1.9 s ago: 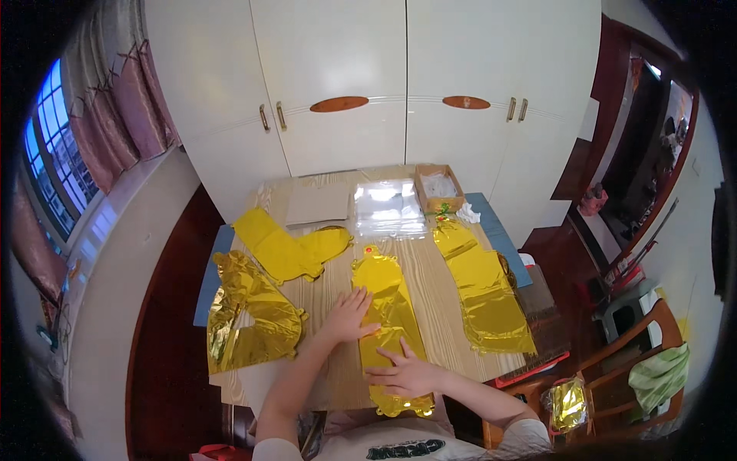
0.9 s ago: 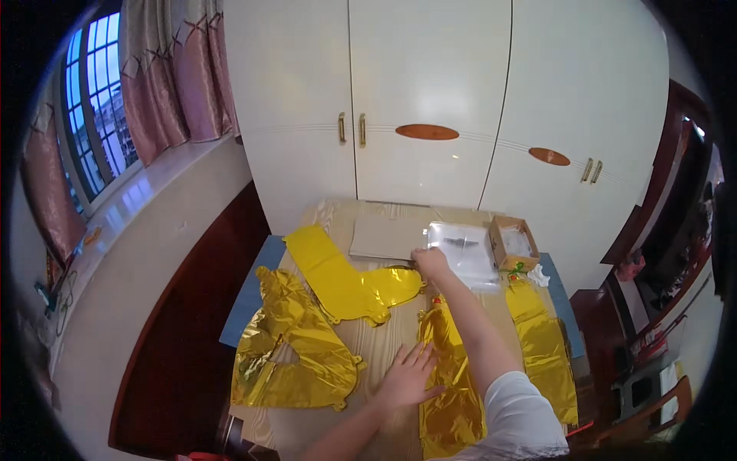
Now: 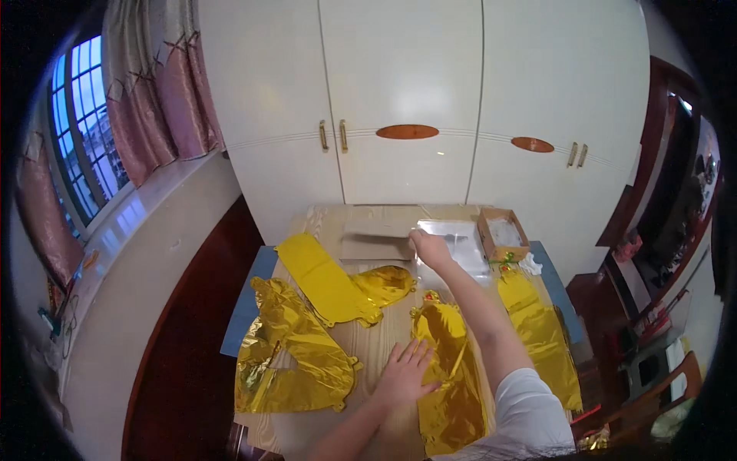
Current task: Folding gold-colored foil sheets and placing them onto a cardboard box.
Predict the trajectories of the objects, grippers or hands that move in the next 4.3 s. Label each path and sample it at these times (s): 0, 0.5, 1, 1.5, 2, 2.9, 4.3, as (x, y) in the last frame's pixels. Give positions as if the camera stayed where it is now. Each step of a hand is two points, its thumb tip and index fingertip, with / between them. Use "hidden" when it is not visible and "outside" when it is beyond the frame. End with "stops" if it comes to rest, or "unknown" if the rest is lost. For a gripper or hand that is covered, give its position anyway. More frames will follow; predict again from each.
cardboard card with FALL print and gray back: (380, 240) (453, 367) (459, 374) (408, 370) (468, 387) (486, 397) (511, 391)
left hand: (438, 383)/(428, 348) (434, 375)/(429, 350) (389, 360)/(392, 348) (350, 368)/(350, 351) (403, 375)/(401, 358) (427, 397)/(429, 371) (427, 394)/(428, 373)
right hand: (414, 242)/(412, 240) (490, 360)/(488, 358) (483, 377)/(481, 368) (465, 377)/(462, 357) (492, 350)/(482, 340) (465, 382)/(466, 359) (465, 386)/(461, 371)

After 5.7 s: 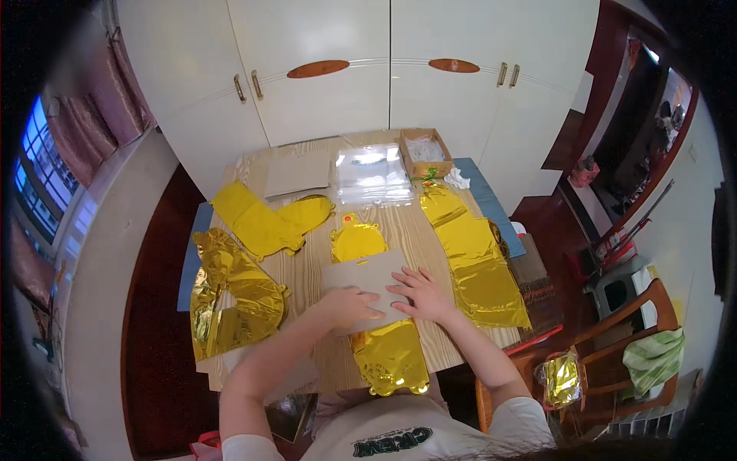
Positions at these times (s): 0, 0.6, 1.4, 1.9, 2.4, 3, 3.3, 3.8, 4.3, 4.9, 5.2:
long gold foil balloon: (385, 338) (383, 340) (371, 301) (374, 299) (369, 292) (368, 297) (366, 297) (365, 298) (369, 329) stops
cardboard card with FALL print and gray back: (368, 292) (368, 292) (368, 292) (368, 292) (368, 292) (375, 266) (371, 268) (368, 281) (368, 317) stops
left hand: (360, 317)/(381, 318) (359, 311)/(393, 318) (376, 305)/(390, 288) (378, 288)/(390, 275) (345, 321)/(354, 307) (353, 323)/(345, 318) (351, 321)/(342, 320) (407, 366)/(389, 328) (409, 403)/(402, 364) (404, 403)/(401, 365) (404, 402)/(395, 362)
right hand: (396, 307)/(391, 288) (420, 368)/(399, 333) (395, 302)/(402, 297) (397, 324)/(392, 297) (398, 319)/(394, 302) (398, 313)/(401, 302) (396, 308)/(402, 299) (393, 318)/(400, 306) (400, 351)/(403, 329) (402, 369)/(404, 337) (401, 367)/(408, 330)

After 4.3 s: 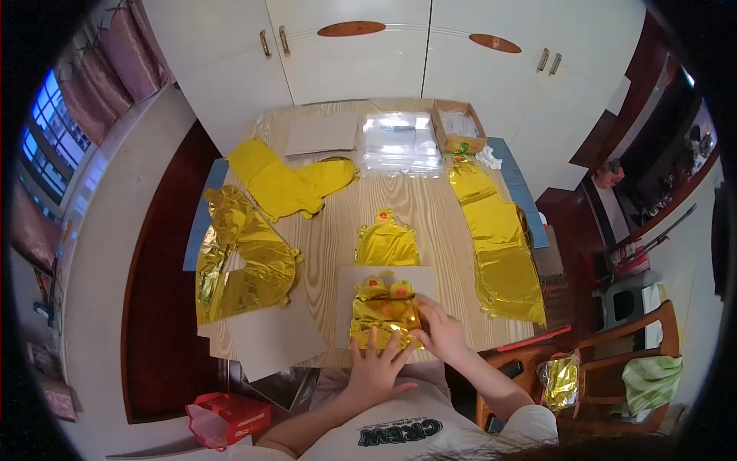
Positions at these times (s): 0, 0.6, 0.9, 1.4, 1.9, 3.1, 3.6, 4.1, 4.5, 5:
long gold foil balloon: (385, 305) (384, 295) (388, 293) (393, 289) (397, 289) (388, 292) stops
cardboard card with FALL print and gray back: (387, 294) (386, 295) (386, 296) (386, 296) (386, 296) (386, 296) (388, 294) (395, 275) (428, 212) (450, 255)
left hand: (415, 387)/(412, 346) (409, 385)/(411, 346) (409, 385)/(405, 342) (403, 386)/(399, 343) (385, 376)/(354, 331) (408, 382)/(407, 338) stops
right hand: (413, 331)/(419, 309) (413, 351)/(419, 318) (412, 348)/(424, 311) (421, 340)/(426, 309) (423, 332)/(426, 309) (419, 315)/(417, 291) (415, 274)/(421, 261) (427, 245)/(430, 245) (487, 233)/(491, 229) (482, 295)/(480, 291)

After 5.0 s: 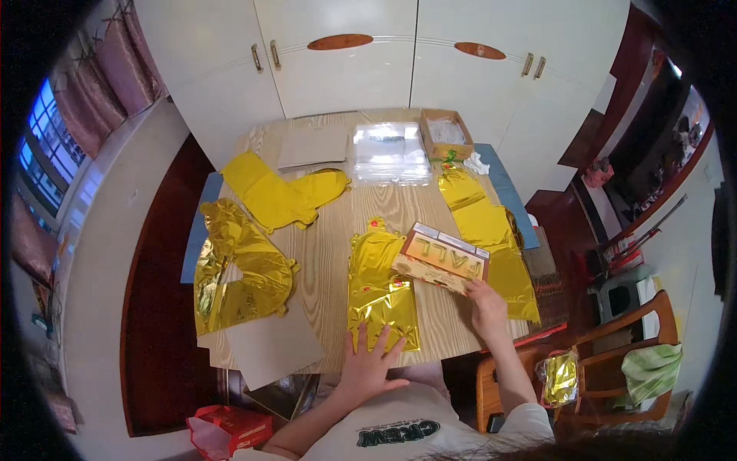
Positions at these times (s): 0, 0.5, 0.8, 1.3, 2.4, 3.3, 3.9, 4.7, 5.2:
long gold foil balloon: (379, 289) (379, 289) (379, 289) (379, 289) (379, 289) (379, 289) (382, 266) (375, 323) (382, 321)
cardboard card with FALL print and gray back: (441, 259) (389, 342) (352, 366) (301, 335) (381, 331) stops
left hand: (406, 383)/(402, 340) (402, 390)/(399, 355) (275, 344)/(309, 337) (258, 337)/(256, 317) (364, 332)/(360, 307) (405, 345)/(396, 314) (406, 345)/(397, 313) (408, 346)/(397, 314) (384, 362)/(374, 341)
right hand: (475, 296)/(472, 292) (433, 362)/(436, 363) (404, 396)/(408, 397) (407, 313)/(410, 292) (406, 313)/(409, 292) (409, 293)/(409, 290) (394, 256)/(400, 236) (409, 313)/(397, 305) (407, 321)/(396, 311)

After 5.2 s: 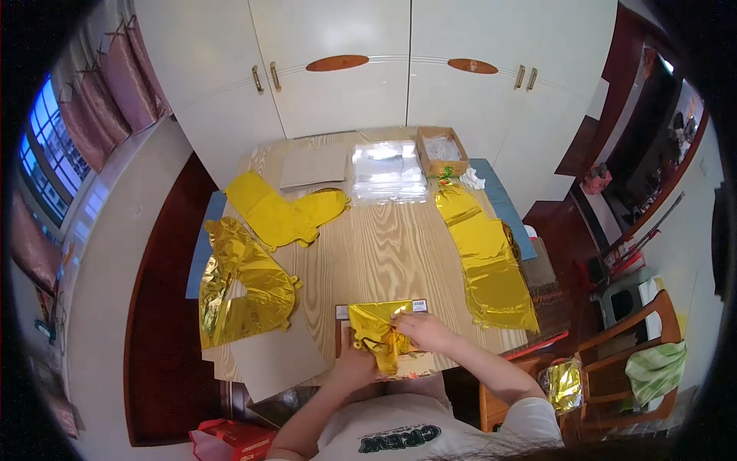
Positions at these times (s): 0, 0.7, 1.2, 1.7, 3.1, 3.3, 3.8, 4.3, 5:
long gold foil balloon: (379, 330) (387, 346) (391, 340) (385, 342) (376, 340) (369, 337) (352, 339) stops
left hand: (386, 374)/(375, 354) (394, 326)/(402, 304) (395, 329)/(405, 307) (392, 335)/(396, 323) (393, 319)/(402, 297) stops
right hand: (408, 334)/(396, 325) (400, 349)/(397, 331) (407, 374)/(403, 349) (396, 317)/(395, 294) (395, 369)/(397, 325) (393, 363)/(394, 325) (397, 339)/(389, 335) (392, 349)/(387, 343) (386, 345)/(385, 331)

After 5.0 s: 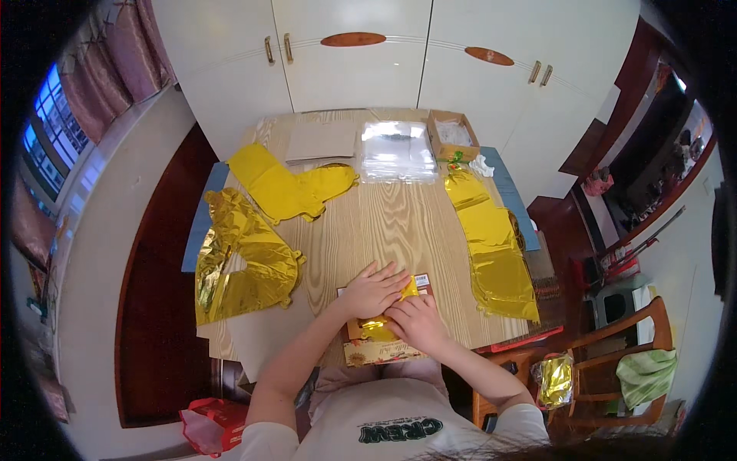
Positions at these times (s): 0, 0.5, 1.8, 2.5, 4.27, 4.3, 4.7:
long gold foil balloon: (379, 320) (377, 320) (393, 315) (393, 307) stops
right hand: (389, 326)/(389, 312) (381, 327)/(387, 311) (390, 364)/(390, 340) (389, 365)/(389, 348) (408, 319)/(409, 278) stops

